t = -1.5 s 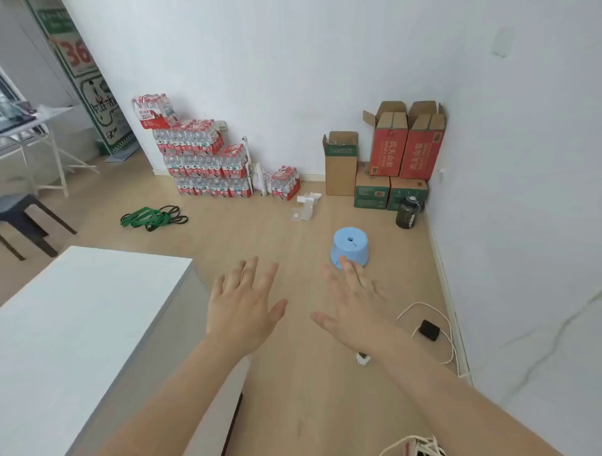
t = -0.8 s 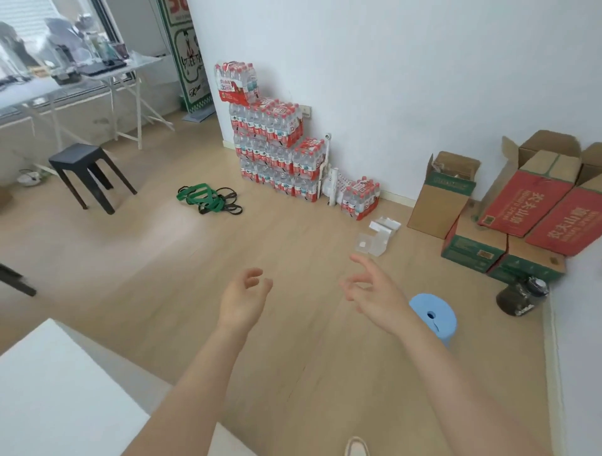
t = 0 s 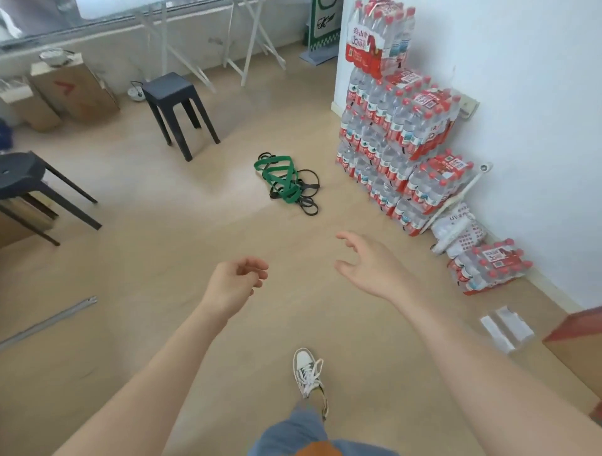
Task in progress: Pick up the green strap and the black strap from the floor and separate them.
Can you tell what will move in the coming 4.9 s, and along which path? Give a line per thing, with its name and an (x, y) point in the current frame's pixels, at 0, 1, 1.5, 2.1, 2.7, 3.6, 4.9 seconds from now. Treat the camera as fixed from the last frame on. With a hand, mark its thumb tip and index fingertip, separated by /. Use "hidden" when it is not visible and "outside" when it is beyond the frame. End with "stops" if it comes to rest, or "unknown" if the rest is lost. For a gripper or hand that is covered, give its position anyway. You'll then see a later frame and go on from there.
green strap: (279, 177) (279, 177) (279, 177) (281, 175) (281, 87) (328, 114) (356, 139)
black strap: (301, 191) (301, 191) (301, 191) (298, 190) (296, 100) (297, 128) (359, 147)
left hand: (250, 278)/(267, 270) (242, 106)/(254, 105) (259, 147)/(262, 147) (277, 183)/(278, 180) (277, 74)/(280, 70) (290, 117)/(293, 113) (350, 128)/(365, 127)
right hand: (336, 263)/(336, 234) (283, 107)/(285, 106) (276, 150)/(292, 146) (286, 182)/(293, 178) (272, 98)/(290, 92) (338, 104)/(340, 103) (359, 148)/(369, 151)

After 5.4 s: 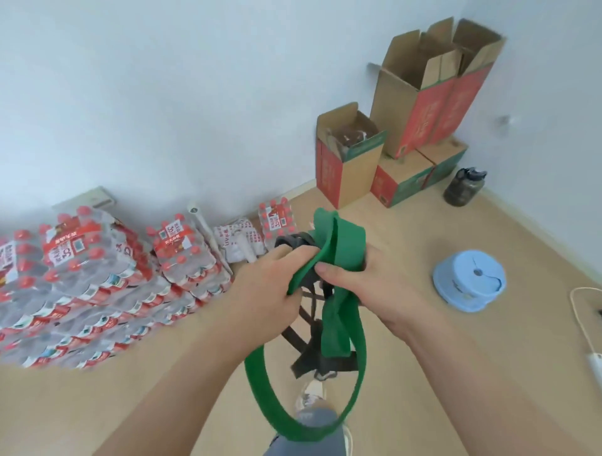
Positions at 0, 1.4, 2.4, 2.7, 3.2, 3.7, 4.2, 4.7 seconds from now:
green strap: (329, 301) (346, 236) (366, 303) (366, 304) (358, 307) stops
black strap: (310, 324) (336, 291) (366, 352) (366, 349) (339, 361) stops
transparent box with small label: (346, 256) (346, 256) (346, 256) (346, 256) (346, 256) (346, 254) (322, 251) (330, 254)
left hand: (300, 284)/(325, 247) (395, 253)/(364, 242) (375, 324)/(366, 320) (383, 320)/(375, 317) (379, 255)/(374, 254) (355, 251)/(358, 255) (336, 272)/(335, 268) (347, 279)/(346, 277)
right hand: (312, 267)/(317, 251) (388, 200)/(380, 202) (372, 294)/(362, 299) (382, 292)/(370, 298) (366, 239)/(361, 246) (342, 232)/(346, 233) (356, 227)/(352, 232) (354, 240)/(350, 248)

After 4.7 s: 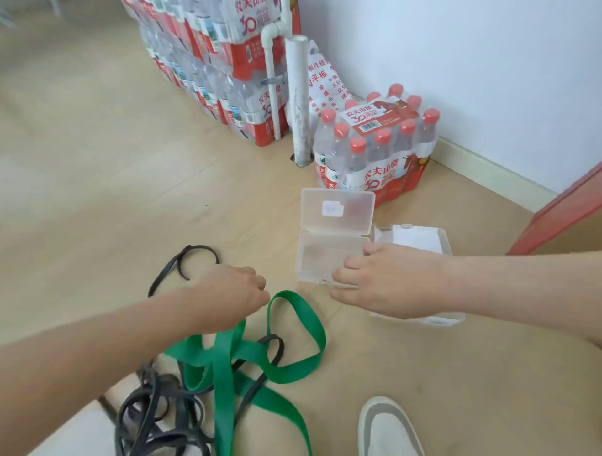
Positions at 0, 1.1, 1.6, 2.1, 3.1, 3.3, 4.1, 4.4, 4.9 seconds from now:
green strap: (245, 362) (190, 334) outside hidden hidden hidden outside outside outside
black strap: (169, 390) (169, 390) outside outside (62, 452) (69, 452) (106, 431) (139, 403) (140, 402)
left hand: (245, 294)/(259, 297) (156, 384)/(131, 328) outside unknown
right hand: (372, 295)/(344, 290) (155, 282)/(121, 273) outside unknown

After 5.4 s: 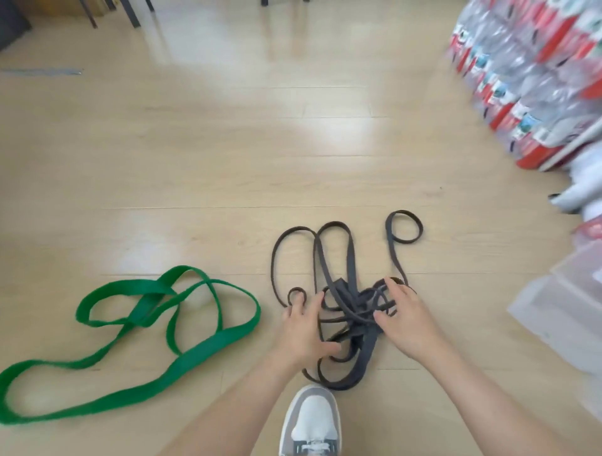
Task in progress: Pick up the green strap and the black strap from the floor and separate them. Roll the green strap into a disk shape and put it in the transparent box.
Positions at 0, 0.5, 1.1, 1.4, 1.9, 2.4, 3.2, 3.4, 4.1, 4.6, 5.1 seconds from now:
green strap: (146, 329) (146, 329) (146, 329) (146, 329) (146, 329) (146, 329) (156, 320) (181, 311) (76, 242) (134, 234) (142, 225)
black strap: (348, 306) (384, 302) (421, 338) (421, 338) (421, 338) (412, 319) outside stops
left hand: (339, 345)/(321, 289) (383, 347)/(397, 322) (404, 264)/(425, 267) (317, 211)/(375, 231) (196, 338)/(219, 330) (308, 337)/(316, 332) (251, 299)/(252, 286) (198, 269)/(188, 261) unknown
right hand: (376, 309)/(386, 276) (388, 313)/(400, 290) (435, 252)/(421, 236) (380, 254)/(366, 262) (300, 362)/(293, 312) (358, 326)/(362, 303) (237, 334)/(260, 260) (171, 311)/(171, 275) (18, 371)/(13, 382) outside outside

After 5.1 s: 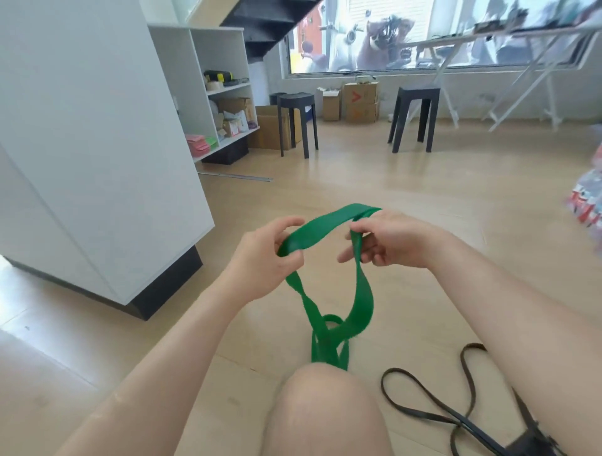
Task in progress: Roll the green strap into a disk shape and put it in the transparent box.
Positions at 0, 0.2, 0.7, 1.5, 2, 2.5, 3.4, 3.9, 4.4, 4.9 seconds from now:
green strap: (331, 277) (342, 257) (434, 308) (468, 336) (435, 352) (438, 343) (464, 350) (457, 343) (471, 340) (479, 348)
left hand: (299, 253)/(306, 222) (325, 174)/(334, 165) (476, 185)/(462, 193) (457, 213)/(456, 221) (443, 241)/(434, 250) (424, 248)/(428, 250) (451, 263)/(451, 267) (439, 254)/(447, 255) (451, 256)/(465, 242) (466, 304)/(482, 277)
right hand: (352, 228)/(350, 238) (381, 250)/(395, 263) (452, 220)/(432, 222) (453, 249)/(445, 250) (429, 257)/(422, 260) (436, 256)/(430, 257) (459, 254)/(457, 256) (449, 259)/(453, 255) (464, 250)/(462, 242) (463, 287)/(456, 256)

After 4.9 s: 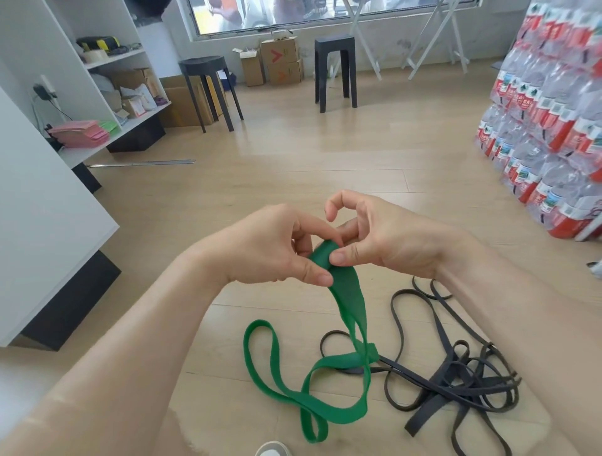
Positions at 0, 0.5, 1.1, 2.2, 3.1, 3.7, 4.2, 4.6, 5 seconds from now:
green strap: (339, 329) (342, 326) (327, 317) (329, 314) (335, 318) (329, 315) (315, 304) (348, 305) (337, 292)
left hand: (332, 279)/(349, 244) (327, 270)/(337, 238) (317, 241)/(318, 226) (325, 248)/(323, 200) (344, 249)/(326, 228) (329, 218)/(322, 222) (324, 184)/(328, 187) (335, 225)/(354, 179) (334, 213)/(335, 185)
right hand: (329, 260)/(325, 225) (325, 247)/(312, 244) (303, 273)/(303, 214) (318, 219)/(306, 204) (328, 222)/(322, 248) (319, 238)/(308, 206) (315, 208)/(312, 184) (336, 205)/(320, 203) (321, 199)/(297, 220)

